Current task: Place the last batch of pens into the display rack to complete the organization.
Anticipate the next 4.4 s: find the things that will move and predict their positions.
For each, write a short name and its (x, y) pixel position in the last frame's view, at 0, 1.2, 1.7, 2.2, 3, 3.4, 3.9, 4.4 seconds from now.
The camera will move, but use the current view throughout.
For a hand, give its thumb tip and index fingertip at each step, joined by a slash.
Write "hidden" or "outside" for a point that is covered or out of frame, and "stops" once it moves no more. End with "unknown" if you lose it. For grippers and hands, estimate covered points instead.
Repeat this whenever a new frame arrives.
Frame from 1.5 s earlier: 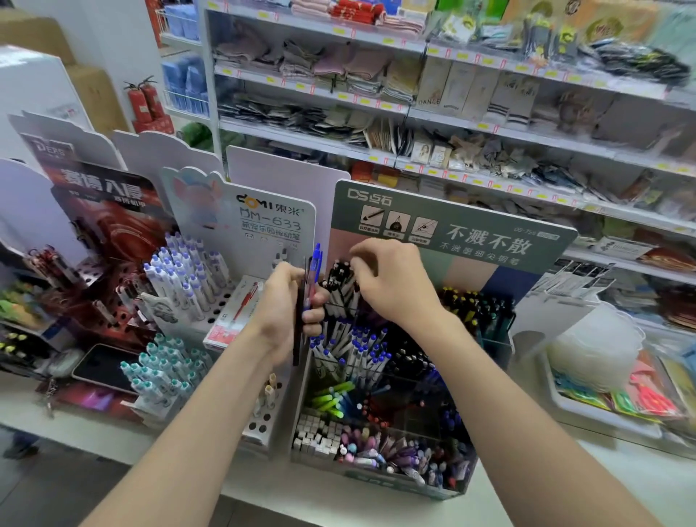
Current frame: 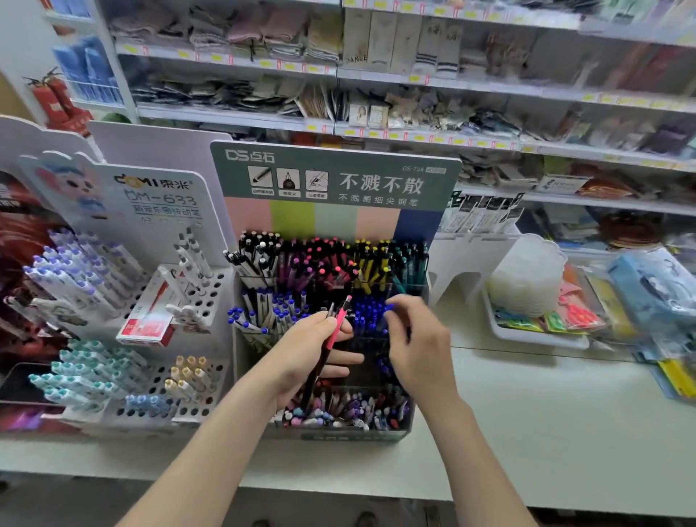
pink-red pen: (332, 339) (346, 243) hidden hidden hidden hidden hidden hidden
black pen: (318, 364) (307, 300) (290, 256) (299, 274) hidden hidden hidden hidden
left hand: (332, 318)/(351, 334) (305, 260)/(332, 266) (293, 263)/(313, 252) (295, 268)/(300, 257) (308, 318)/(303, 301) (289, 341)/(292, 336) (279, 391)/(297, 359) (273, 397)/(254, 353)
right hand: (392, 315)/(390, 304) (346, 241)/(349, 235) (347, 253)/(348, 245) (324, 293)/(323, 285) (327, 308)/(330, 299) (387, 328)/(370, 313) (332, 379)/(317, 360) (294, 402)/(279, 356)

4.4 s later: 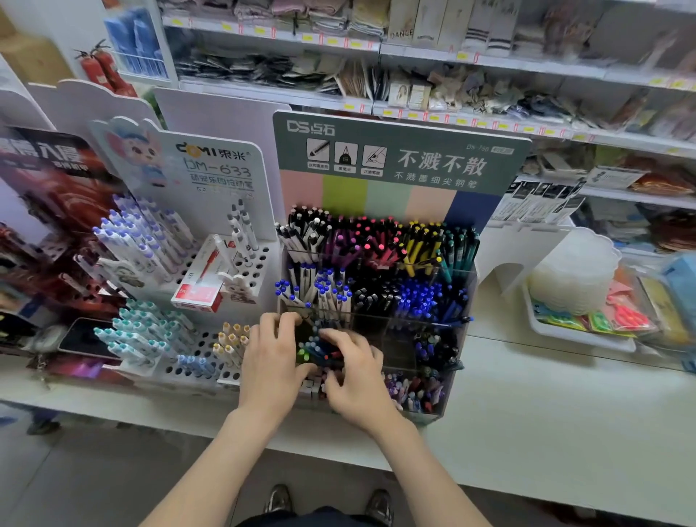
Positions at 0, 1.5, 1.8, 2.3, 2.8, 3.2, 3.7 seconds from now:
left hand: (313, 370)/(298, 325) (309, 274)/(297, 266) (317, 292)/(317, 279) (413, 315)/(414, 298) (436, 301)/(418, 291) (422, 293)/(415, 272) (419, 244)/(431, 220)
right hand: (333, 376)/(322, 330) (327, 298)/(330, 280) (341, 290)/(339, 278) (468, 325)/(476, 312) (460, 310)/(459, 305) (459, 285)/(463, 261) (448, 260)/(461, 226)

